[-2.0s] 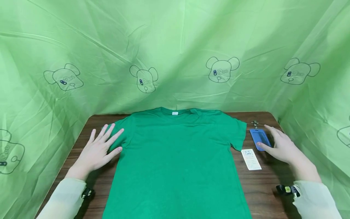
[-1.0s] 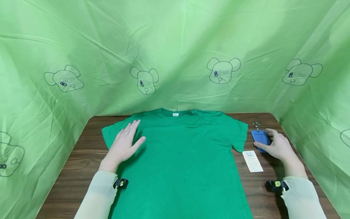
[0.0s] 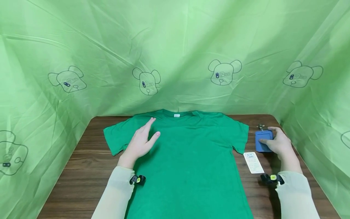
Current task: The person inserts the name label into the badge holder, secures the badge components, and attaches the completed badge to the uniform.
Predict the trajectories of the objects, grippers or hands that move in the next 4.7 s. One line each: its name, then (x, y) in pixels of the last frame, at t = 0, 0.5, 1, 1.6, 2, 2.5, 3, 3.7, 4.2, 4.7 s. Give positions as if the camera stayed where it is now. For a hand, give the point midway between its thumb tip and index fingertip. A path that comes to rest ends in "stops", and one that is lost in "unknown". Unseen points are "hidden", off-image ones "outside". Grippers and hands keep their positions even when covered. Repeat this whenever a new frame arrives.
blue plastic badge holder: (264, 141) (250, 131) (224, 127) (199, 130) (194, 132) (189, 135) (190, 137) (191, 140) stops
metal badge clip with clear strap: (261, 127) hidden hidden hidden hidden hidden hidden (196, 119) stops
left hand: (155, 125) (164, 121) (168, 119) (181, 123) (183, 126) (182, 128) (183, 129) (186, 131) stops
right hand: (268, 134) (255, 123) (229, 118) (202, 123) (196, 125) (190, 128) (189, 131) (194, 125) stops

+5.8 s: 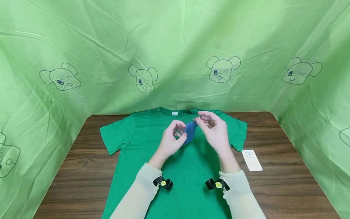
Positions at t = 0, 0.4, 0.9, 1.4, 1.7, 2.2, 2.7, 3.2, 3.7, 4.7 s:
blue plastic badge holder: (190, 132) (190, 131) (186, 135) (184, 135) (184, 136) (184, 135) (187, 127) (187, 126) (187, 126) (178, 118)
metal badge clip with clear strap: (197, 119) (196, 118) (189, 122) (188, 123) (189, 123) (188, 124) (192, 126) stops
left hand: (185, 131) (188, 131) (184, 123) stops
right hand: (197, 116) (195, 116) (189, 122) (187, 122) (188, 122) (186, 125) stops

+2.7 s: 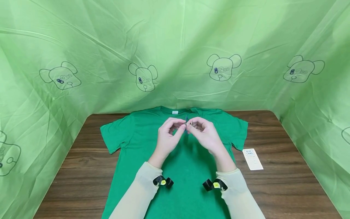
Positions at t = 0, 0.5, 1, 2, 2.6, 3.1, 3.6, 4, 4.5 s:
blue plastic badge holder: (187, 126) (187, 125) (187, 124) (178, 117) (178, 116) (186, 120) (187, 120) stops

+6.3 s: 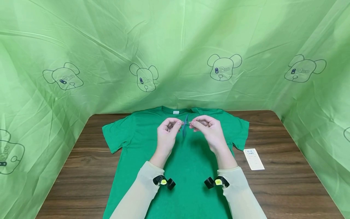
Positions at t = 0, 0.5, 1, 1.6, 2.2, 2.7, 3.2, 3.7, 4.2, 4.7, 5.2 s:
metal badge clip with clear strap: (190, 123) (189, 124) (190, 124) (190, 123) (192, 123) (201, 120) (210, 117) (222, 115) (248, 116) (259, 123) (261, 129)
left hand: (180, 122) (180, 123) (186, 125) (187, 126) (186, 127) (183, 124) stops
right hand: (191, 122) (191, 121) (191, 121) (192, 120) (193, 121) (201, 117) (210, 115) (221, 114) (247, 115) (261, 123) (263, 129)

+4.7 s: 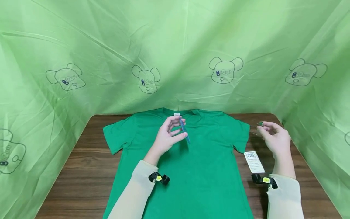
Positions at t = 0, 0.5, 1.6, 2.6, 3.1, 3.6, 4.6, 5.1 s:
metal badge clip with clear strap: (260, 125) (262, 132) (257, 136) hidden hidden (259, 138) stops
right hand: (262, 125) (263, 132) (260, 135) (251, 120) (233, 117) (204, 114) (192, 126) (196, 124)

